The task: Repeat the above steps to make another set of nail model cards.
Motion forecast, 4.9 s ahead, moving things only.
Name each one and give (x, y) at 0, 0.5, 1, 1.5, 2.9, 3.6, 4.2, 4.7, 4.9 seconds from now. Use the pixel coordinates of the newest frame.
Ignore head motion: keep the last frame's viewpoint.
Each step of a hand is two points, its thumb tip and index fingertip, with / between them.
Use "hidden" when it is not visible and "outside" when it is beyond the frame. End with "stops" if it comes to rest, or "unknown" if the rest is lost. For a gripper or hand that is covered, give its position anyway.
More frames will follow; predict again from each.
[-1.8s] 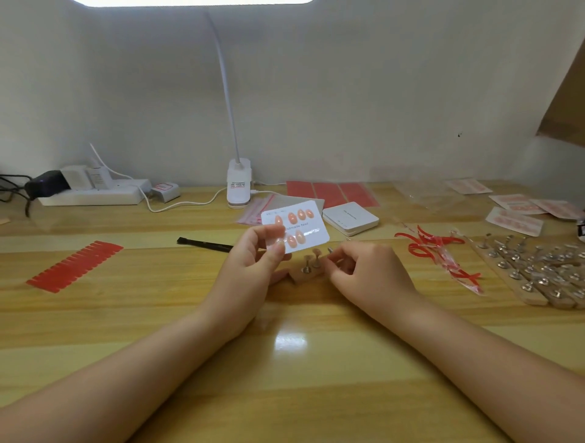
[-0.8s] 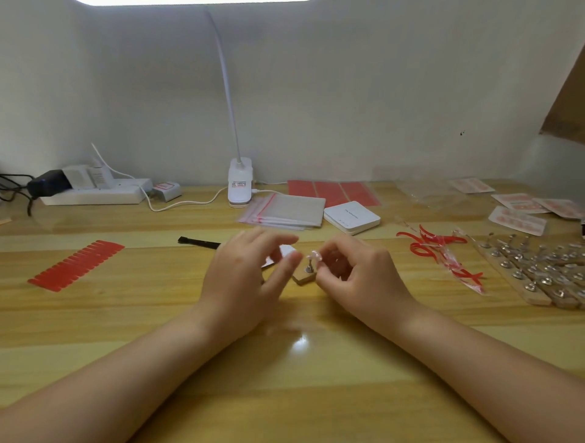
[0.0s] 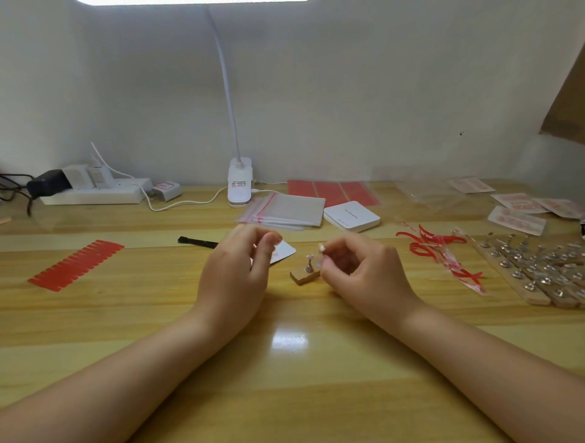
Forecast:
white nail display card: (277, 251) (277, 251) (277, 251) (267, 249) (284, 236) (305, 195) (303, 201) (298, 197) (296, 196)
pink artificial nail tip: (277, 239) (287, 245) (297, 250) hidden (274, 207) (258, 187) (279, 199) (299, 211) (302, 213)
left hand: (272, 231)/(281, 241) (305, 264)/(306, 272) (291, 249)/(299, 254) (253, 239)/(257, 244) (270, 201)/(280, 208) (246, 178)/(253, 181) (274, 192)/(271, 171) (290, 212)/(288, 205) (293, 218)/(288, 214)
right hand: (321, 259)/(319, 258) (321, 259)/(317, 266) (317, 261)/(322, 266) (320, 276)/(325, 281) (313, 243)/(311, 243) (331, 210)/(330, 208) (327, 217)/(329, 218) (322, 216)/(314, 213) (319, 216)/(307, 210)

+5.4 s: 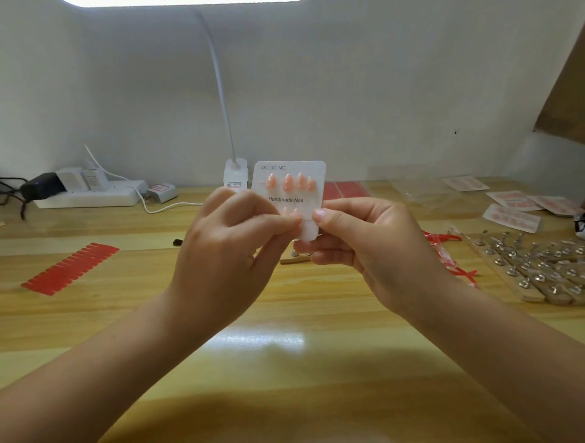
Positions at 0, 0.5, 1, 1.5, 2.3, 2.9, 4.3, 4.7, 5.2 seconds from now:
white nail display card: (288, 199) (287, 199) (288, 203) (296, 196) (300, 208) (241, 219) (219, 253) stops
wooden nail stand base: (303, 258) (303, 258) (303, 258) (303, 258) (303, 258) (303, 258) (311, 278) stops
metal nail holder peg: (295, 251) (295, 251) (295, 251) (295, 251) (295, 251) (295, 251) (311, 259) stops
pink artificial nail tip: (297, 215) (299, 219) (299, 217) (311, 217) (318, 227) (252, 236) hidden hidden hidden
pink artificial nail tip: (294, 242) (294, 242) (294, 242) (294, 242) (294, 242) (294, 242) (310, 252) (303, 262) (275, 238)
left hand: (289, 221)/(288, 216) (291, 217)/(285, 210) (292, 219)/(288, 216) (281, 202)/(280, 198) (287, 215)/(280, 219) (225, 209)/(208, 191) (305, 264)/(308, 247) (302, 265)/(302, 258) (272, 235)/(279, 239)
right hand: (314, 215)/(303, 212) (314, 214)/(305, 213) (315, 215)/(304, 212) (320, 216)/(318, 213) (315, 215)/(308, 230) (316, 236)/(311, 249) (310, 261)/(305, 261) (307, 267)/(302, 265) (307, 260)/(307, 268)

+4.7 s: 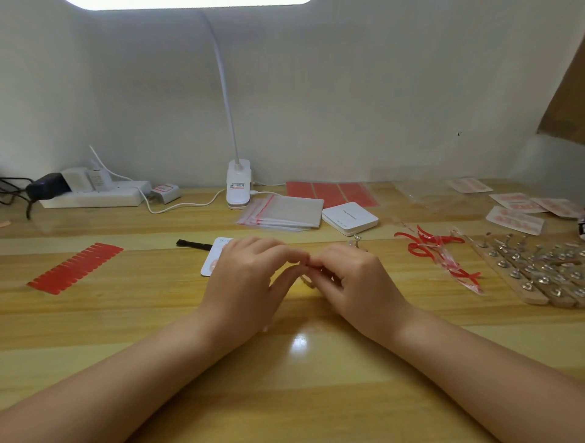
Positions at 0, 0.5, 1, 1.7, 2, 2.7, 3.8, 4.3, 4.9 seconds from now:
white nail display card: (219, 257) (219, 257) (219, 257) (241, 257) (250, 247) (297, 217) (297, 205) (297, 205) (295, 214)
wooden nail stand base: (311, 282) (311, 282) (319, 273) (329, 257) (328, 254) (309, 257) stops
metal nail holder peg: (314, 259) (314, 258) (317, 264) (306, 256) (303, 249) hidden (303, 252) stops
pink artificial nail tip: hidden hidden hidden (244, 268) (251, 265) (303, 238) hidden hidden hidden
pink artificial nail tip: (306, 263) (278, 239) (262, 233) hidden hidden hidden (307, 223) (308, 224) (311, 234)
left hand: (305, 266)/(305, 259) (275, 235)/(283, 240) (263, 236)/(261, 228) (224, 244)/(217, 243) (234, 229)/(232, 225) (252, 204)/(254, 193) (305, 229)/(299, 219) (310, 228)/(299, 213) (304, 227)/(299, 228)
right hand: (310, 268)/(305, 266) (310, 261)/(310, 269) (312, 266)/(315, 272) (312, 275)/(307, 262) (310, 271)/(307, 254) (320, 230)/(313, 238) (315, 216)/(305, 222) (319, 215)/(309, 220) (319, 220)/(310, 228)

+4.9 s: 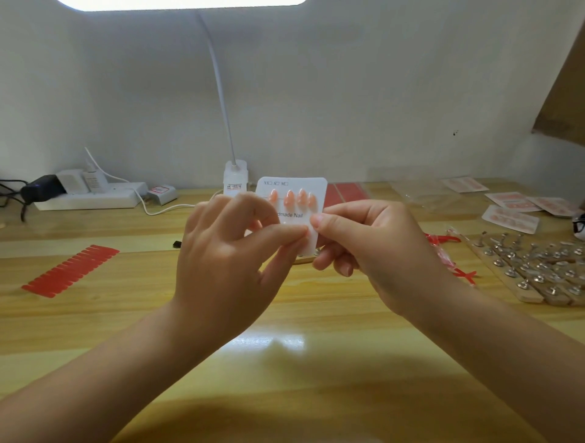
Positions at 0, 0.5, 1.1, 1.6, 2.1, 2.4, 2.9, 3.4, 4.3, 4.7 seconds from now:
white nail display card: (289, 216) (294, 202) (296, 216) (294, 216) (295, 220) (300, 224) (317, 233) (308, 238) (307, 222) (291, 219)
pink artificial nail tip: hidden (304, 224) (310, 233) (307, 233) (308, 236) (313, 240) hidden hidden hidden (312, 235)
left hand: (299, 228)/(294, 229) (264, 194)/(255, 185) (273, 213)/(285, 222) (269, 222)/(283, 225) (271, 225)/(283, 232) (277, 228)/(289, 232) (293, 236)/(279, 214) (290, 236)/(284, 241) (299, 236)/(303, 237) (283, 234)/(286, 241)
right hand: (315, 221)/(306, 229) (324, 216)/(313, 218) (316, 231)/(311, 233) (320, 230)/(304, 232) (324, 225)/(306, 239) (319, 236)/(311, 237) (318, 236)/(312, 244) (309, 241)/(305, 249) (316, 223)/(303, 234) (326, 229)/(296, 237)

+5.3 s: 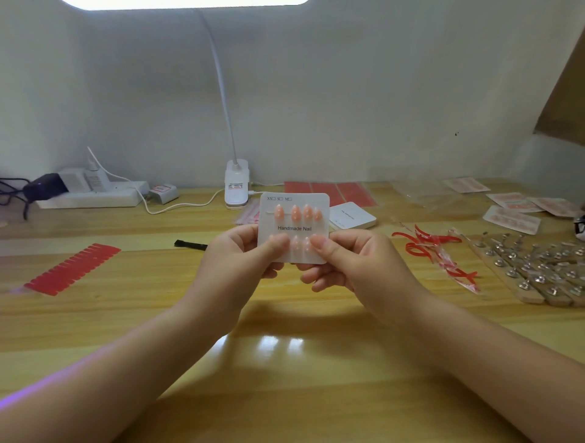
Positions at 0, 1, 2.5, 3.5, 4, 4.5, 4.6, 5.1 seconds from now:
white nail display card: (293, 227) (286, 244) (302, 279) (302, 279) (302, 279) (304, 271) (299, 257) (279, 213)
pink artificial nail tip: hidden (299, 262) (314, 288) (314, 288) (314, 288) hidden hidden hidden
pink artificial nail tip: hidden (306, 263) (322, 289) (322, 289) (322, 289) hidden hidden hidden
clear plastic sleeve: hidden hidden (293, 178) (323, 209) (361, 209) (353, 221) (352, 221) (349, 240)
left hand: (285, 236)/(289, 233) (278, 249)/(265, 228) (281, 178)/(281, 180) (292, 222)/(285, 210) (310, 269)/(301, 251) (309, 274)/(300, 277) (289, 240)/(278, 253) (262, 218)/(273, 207)
right hand: (313, 238)/(300, 249) (318, 241)/(318, 258) (315, 253)/(315, 265) (330, 227)/(318, 212) (349, 224)/(353, 214) (350, 229)/(357, 219) (350, 229)/(357, 219) (337, 242)/(339, 228)

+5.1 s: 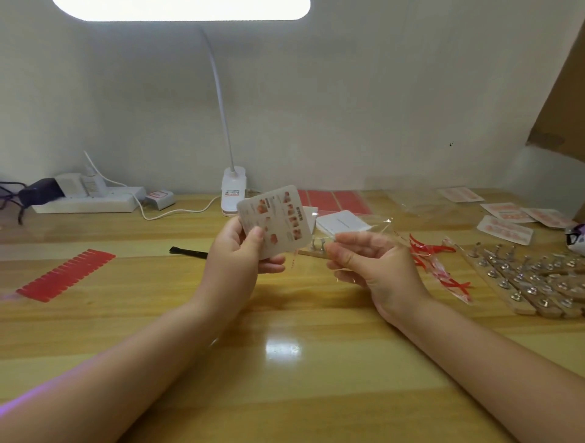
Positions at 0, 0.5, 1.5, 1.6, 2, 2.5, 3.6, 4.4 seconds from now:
white nail display card: (274, 222) (286, 238) (331, 255) (330, 256) (302, 295) (290, 317) (297, 328) (308, 329)
clear plastic sleeve: (343, 249) (345, 249) (328, 255) (325, 256) (299, 291) (290, 310) (297, 319) (306, 320)
left hand: (257, 226)/(269, 216) (271, 238)/(284, 229) (298, 243)/(307, 235) (306, 247)/(303, 233) (287, 253)/(305, 253) (304, 250)/(308, 240) (306, 263)/(305, 259) (285, 241)/(291, 247)
right hand: (331, 251)/(333, 238) (333, 248)/(335, 236) (316, 266)/(315, 246) (314, 270)/(314, 247) (331, 223)/(322, 228) (307, 264)/(306, 253) (304, 273)/(300, 268) (304, 269)/(302, 264)

